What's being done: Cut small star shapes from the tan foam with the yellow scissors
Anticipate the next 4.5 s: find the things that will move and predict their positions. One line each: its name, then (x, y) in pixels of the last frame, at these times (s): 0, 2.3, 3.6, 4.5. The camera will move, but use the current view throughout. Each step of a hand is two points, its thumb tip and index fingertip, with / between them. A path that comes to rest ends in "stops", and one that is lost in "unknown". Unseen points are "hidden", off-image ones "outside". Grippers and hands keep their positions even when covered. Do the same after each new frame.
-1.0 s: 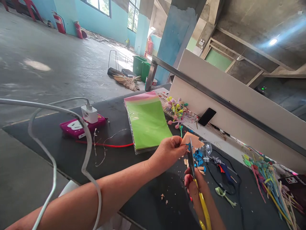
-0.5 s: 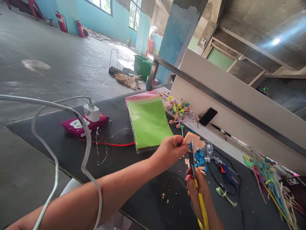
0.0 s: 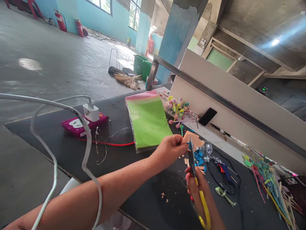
yellow-handled scissors: (196, 180) (220, 216) hidden (213, 219)
tan foam piece with blue star: (193, 141) (193, 161) (191, 171) (187, 174)
left hand: (191, 145)/(186, 151) (189, 164)/(188, 164) (187, 172)/(187, 170) (182, 177)/(181, 176)
right hand: (188, 176)/(186, 173) (221, 227)/(205, 208) unknown

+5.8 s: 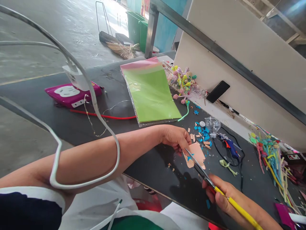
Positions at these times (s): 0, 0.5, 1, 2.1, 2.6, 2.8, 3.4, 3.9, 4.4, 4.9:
yellow-handled scissors: (217, 188) (216, 189) (214, 189) (213, 190) (234, 195) (244, 197) (225, 146) (224, 146) (220, 146) (229, 147)
tan foam piece with blue star: (195, 155) (195, 156) (194, 157) (193, 158) (195, 150) (202, 136) (209, 131) (208, 134) (204, 135) (202, 133)
left hand: (191, 157)/(191, 154) (191, 158)/(192, 157) (189, 159)/(191, 157) (189, 160)/(190, 157) (191, 154)/(192, 151) (199, 140)/(198, 138) (209, 137)/(206, 134) (207, 142)/(207, 136) (203, 144)/(203, 142) (203, 141)/(203, 140)

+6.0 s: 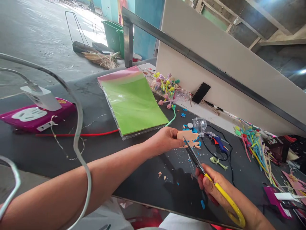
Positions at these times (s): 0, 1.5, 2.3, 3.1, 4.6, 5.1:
yellow-handled scissors: (207, 177) (205, 178) (193, 162) (187, 159) (189, 161) (208, 167)
tan foam piece with blue star: (187, 137) (186, 138) (179, 119) (175, 117) (176, 117) (178, 118)
left hand: (187, 145)/(183, 145) (186, 146)/(186, 146) (184, 127)/(184, 124) (181, 124)/(182, 122) stops
right hand: (203, 177)/(196, 178) (196, 177)/(196, 181) (186, 157)/(183, 156) (179, 151)/(179, 151) (180, 154)/(180, 148) (197, 160)/(194, 154)

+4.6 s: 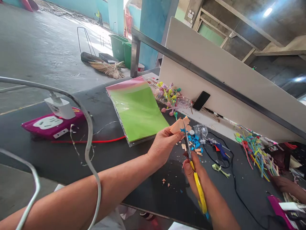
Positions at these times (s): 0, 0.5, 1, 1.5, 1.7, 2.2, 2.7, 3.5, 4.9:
yellow-handled scissors: (193, 167) (211, 174) (206, 160) (207, 157) (212, 158) (209, 160) (221, 165) (220, 196) (213, 193)
tan foam piece with blue star: (180, 126) (182, 126) (194, 163) (195, 153) (201, 148) (198, 148) (195, 149) (197, 152) (195, 150)
left hand: (185, 133)/(185, 130) (185, 133)/(187, 130) (189, 170)/(191, 171) (192, 158)/(192, 158) (199, 152)/(198, 149) (196, 151)/(193, 152) (193, 146)/(190, 150) stops
right hand: (185, 161)/(184, 155) (201, 166)/(197, 161) (196, 173)/(194, 155) (192, 158)/(198, 150) (198, 151)/(206, 147) (195, 150)/(202, 150) (210, 157)/(210, 154) (220, 198)/(210, 199) (203, 191)/(204, 195)

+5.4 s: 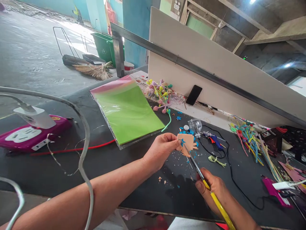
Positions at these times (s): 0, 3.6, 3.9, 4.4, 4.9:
yellow-handled scissors: (205, 183) (190, 173) (189, 165) (186, 164) (185, 165)
tan foam piece with blue star: (186, 143) (190, 136) (187, 130) (183, 128) (183, 129)
left hand: (183, 142)/(180, 145) (186, 136)/(183, 139) (183, 130)/(181, 133) (178, 128)/(176, 131) (177, 129)/(175, 133)
right hand: (195, 180)/(197, 185) (182, 167)/(180, 167) (182, 160)/(178, 161) (179, 158)/(177, 160) (177, 159)/(176, 160)

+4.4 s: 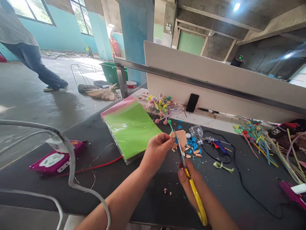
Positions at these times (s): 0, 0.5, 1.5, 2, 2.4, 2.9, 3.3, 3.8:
yellow-handled scissors: (187, 172) (186, 174) (188, 174) (188, 173) (188, 173) (212, 182) (202, 180) (202, 181)
tan foam piece with blue star: (180, 139) (179, 139) (180, 139) (180, 139) (178, 137) (175, 144) (174, 148) (171, 150)
left hand: (175, 139)/(174, 142) (174, 140)/(173, 144) (175, 140)/(174, 144) (175, 140)/(174, 144) (174, 138)/(171, 141) (172, 141)/(169, 143) (171, 146)/(170, 147) (169, 147)/(167, 148)
right hand: (179, 167)/(178, 169) (178, 169)/(178, 170) (179, 169)/(179, 171) (179, 169)/(179, 171) (180, 171)/(179, 168) (209, 182)/(203, 186) (198, 181)/(193, 182) (197, 182)/(192, 184)

